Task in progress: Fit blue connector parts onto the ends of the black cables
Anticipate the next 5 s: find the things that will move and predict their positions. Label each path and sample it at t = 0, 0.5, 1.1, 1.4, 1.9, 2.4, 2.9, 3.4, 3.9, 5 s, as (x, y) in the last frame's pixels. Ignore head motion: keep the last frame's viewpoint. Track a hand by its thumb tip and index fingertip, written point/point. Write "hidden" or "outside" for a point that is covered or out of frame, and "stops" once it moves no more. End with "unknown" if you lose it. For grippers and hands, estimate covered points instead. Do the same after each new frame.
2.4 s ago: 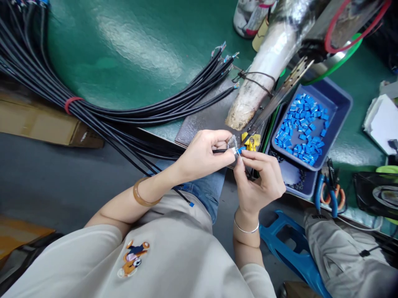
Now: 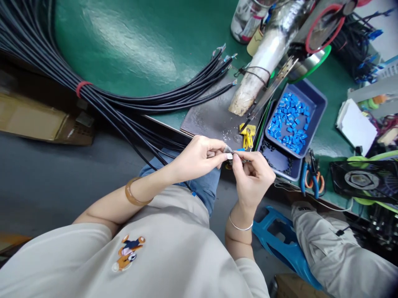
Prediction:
black cable: (171, 144) (173, 142) (175, 135) (178, 135) (178, 136) (174, 141) stops
blue connector: (241, 151) (238, 148) (241, 137) (242, 135) (240, 138) (246, 147) (240, 146) (242, 150) (242, 149) (235, 146)
left hand: (230, 157)/(224, 165) (233, 151)/(231, 154) (237, 138)/(230, 144) (237, 136)/(229, 142) (235, 139)/(227, 144) (233, 151)/(235, 153) (231, 151)/(228, 157) (231, 154)/(234, 153) (227, 152)/(235, 153) (230, 149)/(225, 154)
right hand: (237, 155)/(234, 156) (261, 155)/(265, 151) (240, 145)/(242, 144) (241, 143)/(242, 142) (239, 146)/(241, 146) (254, 149)/(250, 151) (240, 157)/(235, 156) (237, 154)/(233, 161) (236, 152)/(230, 163) (234, 155)/(237, 155)

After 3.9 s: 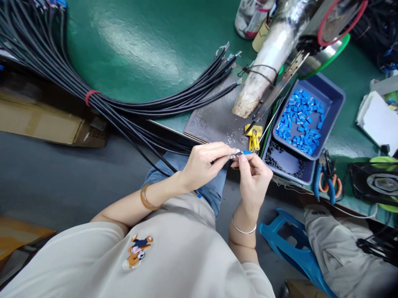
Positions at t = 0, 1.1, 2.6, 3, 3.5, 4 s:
black cable: (175, 147) (176, 147) (181, 140) stops
blue connector: (247, 152) (239, 149) (247, 136) (244, 138) stops
left hand: (231, 156)/(239, 157) (234, 152)/(229, 158) (242, 140)/(233, 145) (240, 140)/(231, 146) (241, 138)/(230, 145) (241, 142)/(231, 146)
right hand: (240, 156)/(235, 167) (239, 158)/(241, 159) (244, 145)/(247, 142) (244, 148)/(246, 148) (244, 144)/(246, 143) (244, 146)/(246, 146)

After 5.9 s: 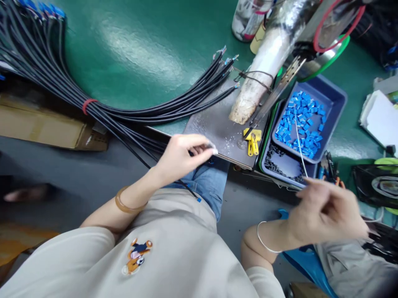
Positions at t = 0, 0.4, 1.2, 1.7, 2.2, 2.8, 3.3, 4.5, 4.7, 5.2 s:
thin metal rod: (300, 149) (297, 115) (299, 113) (299, 115) (295, 116) (292, 116) (294, 115) hidden hidden hidden
black cable: hidden (151, 123) (152, 151) (167, 154) (151, 155) (160, 154) (163, 158) (173, 154) stops
left hand: (214, 151)/(213, 151) (201, 114)/(202, 115) (212, 150)/(216, 146) (230, 161)/(227, 160) (215, 190)/(207, 195) (224, 152)/(219, 145) (231, 155)/(224, 149) (235, 163)/(229, 162) (234, 163)/(229, 162) (236, 159)/(228, 154)
right hand: (317, 180)/(303, 174) (284, 154)/(281, 156) (278, 156)/(282, 163) (281, 159)/(282, 161) (280, 162)/(281, 164) (281, 158)/(282, 160) (275, 159)/(277, 161) (240, 160)/(240, 160) (239, 160)/(238, 161) (238, 160)/(235, 163)

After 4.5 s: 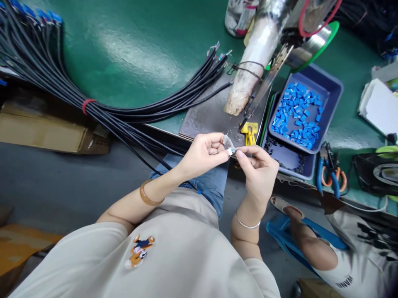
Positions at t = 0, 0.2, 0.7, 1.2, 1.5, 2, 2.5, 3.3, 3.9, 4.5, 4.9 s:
small black plastic part: (235, 151) (234, 153) (231, 151) (234, 150) (234, 153) (234, 153) (236, 156) (234, 155) (236, 157) (243, 156) (237, 156)
left hand: (232, 155)/(226, 154) (231, 155)/(226, 155) (233, 151)/(225, 147) (236, 157)/(227, 152) (234, 158)/(228, 153) (232, 157)/(228, 155) (229, 156)/(231, 161) (229, 156)/(226, 156) (229, 157)/(229, 160) (230, 156)/(227, 157) (232, 155)/(228, 161)
right hand: (237, 152)/(237, 152) (236, 152)/(236, 154) (235, 152)/(232, 155) (239, 150)/(235, 153) (237, 153)/(235, 156) (236, 153)/(234, 156) (237, 155)/(236, 157) (237, 153)/(237, 156) (237, 156)/(235, 158) (243, 157)/(242, 157) (238, 155)/(237, 156)

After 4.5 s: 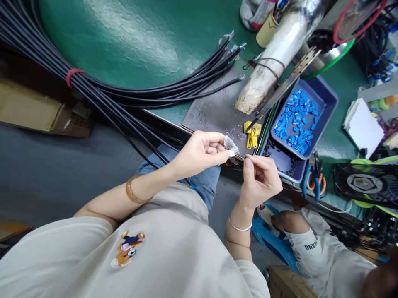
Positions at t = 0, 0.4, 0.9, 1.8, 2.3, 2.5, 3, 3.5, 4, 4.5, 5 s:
black cable: (169, 139) (171, 141) (173, 142) (171, 142) (171, 142) (170, 142) (170, 142) (170, 141) (171, 142) (172, 142) (164, 129)
small black plastic part: (247, 156) (240, 155) (240, 155) (252, 161) (236, 157) (235, 157) (238, 160) (233, 160) (233, 158) (242, 163) hidden
left hand: (235, 155)/(232, 156) (237, 154)/(231, 159) (233, 156)/(239, 159) (236, 160)/(233, 158) (231, 161)/(228, 158) (231, 161)/(228, 159) (233, 161)/(229, 159) (233, 156)/(228, 156) (232, 164)/(225, 163) (238, 165)/(235, 167) (232, 143)/(224, 142)
right hand: (247, 157)/(245, 156) (242, 154)/(240, 155) (243, 153)/(240, 156) (258, 158)/(252, 158) (238, 157)/(236, 159) (238, 157)/(237, 160) (241, 159)/(239, 163) (237, 163)/(234, 155) (235, 159)/(233, 162) (276, 165)/(282, 158) (306, 143)/(307, 146)

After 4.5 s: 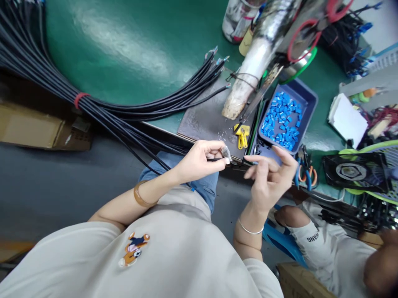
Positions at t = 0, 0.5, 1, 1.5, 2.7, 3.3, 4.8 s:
thin metal rod: hidden (293, 119) (277, 110) hidden hidden hidden hidden
black cable: (169, 149) (161, 139) (168, 143) (173, 143) (173, 140) stops
blue connector: hidden hidden (279, 129) (255, 142) (236, 136) stops
left hand: (229, 164)/(226, 166) (222, 145)/(216, 145) (233, 146)/(223, 146) (234, 147)/(226, 148) (230, 139)/(223, 144) stops
right hand: (261, 161)/(266, 155) (290, 139)/(292, 142) (276, 131)/(282, 132) (262, 140)/(266, 143) (235, 144)/(235, 146) stops

